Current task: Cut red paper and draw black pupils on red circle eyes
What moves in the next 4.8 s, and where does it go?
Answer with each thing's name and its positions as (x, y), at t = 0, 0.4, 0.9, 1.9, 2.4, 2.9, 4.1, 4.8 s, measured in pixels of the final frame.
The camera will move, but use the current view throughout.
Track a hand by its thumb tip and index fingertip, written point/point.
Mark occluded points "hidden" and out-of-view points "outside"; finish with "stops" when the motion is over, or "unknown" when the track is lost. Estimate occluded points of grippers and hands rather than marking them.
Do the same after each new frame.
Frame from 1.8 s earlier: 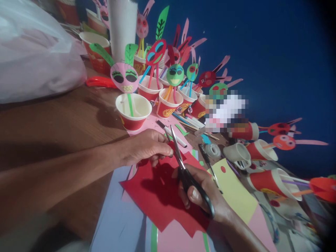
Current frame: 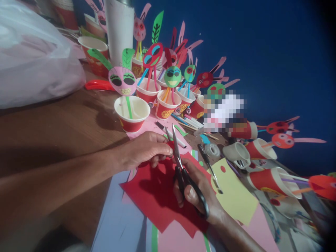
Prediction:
right hand: (185, 189)/(174, 164) (185, 191)/(175, 178) (184, 191)/(175, 178) (185, 194)/(176, 179) (189, 187)/(181, 176) (185, 191)/(176, 178) (186, 189)/(178, 177) (185, 193)/(175, 178)

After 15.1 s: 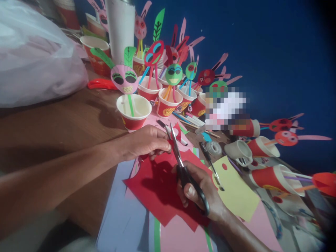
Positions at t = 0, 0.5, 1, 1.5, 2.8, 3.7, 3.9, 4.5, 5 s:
black-handled scissors: (184, 172) (184, 170) (183, 172) (183, 172) (185, 174) (185, 173) (184, 173) (196, 158) (201, 157)
small red paper cutout: (171, 143) (174, 141) (171, 143) (171, 143) (170, 145) (171, 146) (170, 146) (174, 136) (171, 139)
left hand: (171, 148)/(169, 153) (174, 145)/(169, 152) (173, 148)/(167, 152) (173, 148)/(167, 152) (171, 150)/(166, 153) (172, 151)/(171, 154) (172, 150)/(168, 153) (170, 138)/(174, 144) (175, 143)/(169, 148)
right hand: (185, 189)/(176, 176) (184, 184)/(177, 175) (184, 187)/(176, 176) (183, 187)/(175, 176) (185, 188)/(177, 177) (186, 190)/(176, 177) (183, 187)/(176, 175) (195, 164)/(188, 162) (198, 167)/(189, 157)

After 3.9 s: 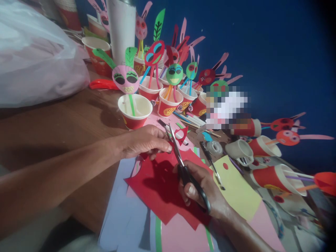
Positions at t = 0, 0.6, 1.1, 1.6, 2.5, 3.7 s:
black-handled scissors: (185, 172) (198, 157) (203, 156) (196, 169) (208, 154) (177, 182)
small red paper cutout: (171, 145) (175, 135) (171, 138) (176, 145) (179, 139) (176, 133)
left hand: (173, 149)/(169, 152) (171, 137)/(175, 143) (176, 142)/(170, 147) (181, 149)/(172, 151) (178, 139)/(177, 148) (174, 129)/(169, 141)
right hand: (184, 186)/(177, 174) (195, 163)/(189, 161) (199, 166)/(190, 156) (192, 184)/(183, 171) (206, 159)/(195, 156) (189, 197)/(183, 184)

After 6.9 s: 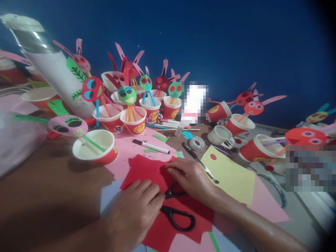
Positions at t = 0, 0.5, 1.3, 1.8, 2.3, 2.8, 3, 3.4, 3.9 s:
black-handled scissors: (173, 209) (173, 209) (173, 209) (173, 209) (173, 209) (173, 209) (173, 209) (169, 209) (166, 209)
small red paper cutout: (164, 169) hidden hidden (155, 176) (155, 176) (155, 176) (155, 176) (155, 176) hidden
small red paper circle: (213, 157) (213, 157) (211, 155) (166, 173) (163, 172) (164, 170) (165, 172) (167, 174) (167, 174)
left hand: (154, 205)/(162, 200) (158, 205)/(166, 199) (156, 207)/(158, 201) (160, 210)/(158, 199) (153, 214)/(155, 209) (152, 213)/(158, 207) (151, 213)/(161, 204) (146, 202)/(155, 202) (136, 172)/(139, 173)
right hand: (171, 168)/(165, 169) (222, 147)/(222, 152) (213, 153)/(217, 156) (168, 178)/(166, 181) (165, 179)/(163, 181) (168, 176)/(165, 179) (175, 168)/(172, 170) (161, 214)/(166, 197) (173, 199)/(174, 201)

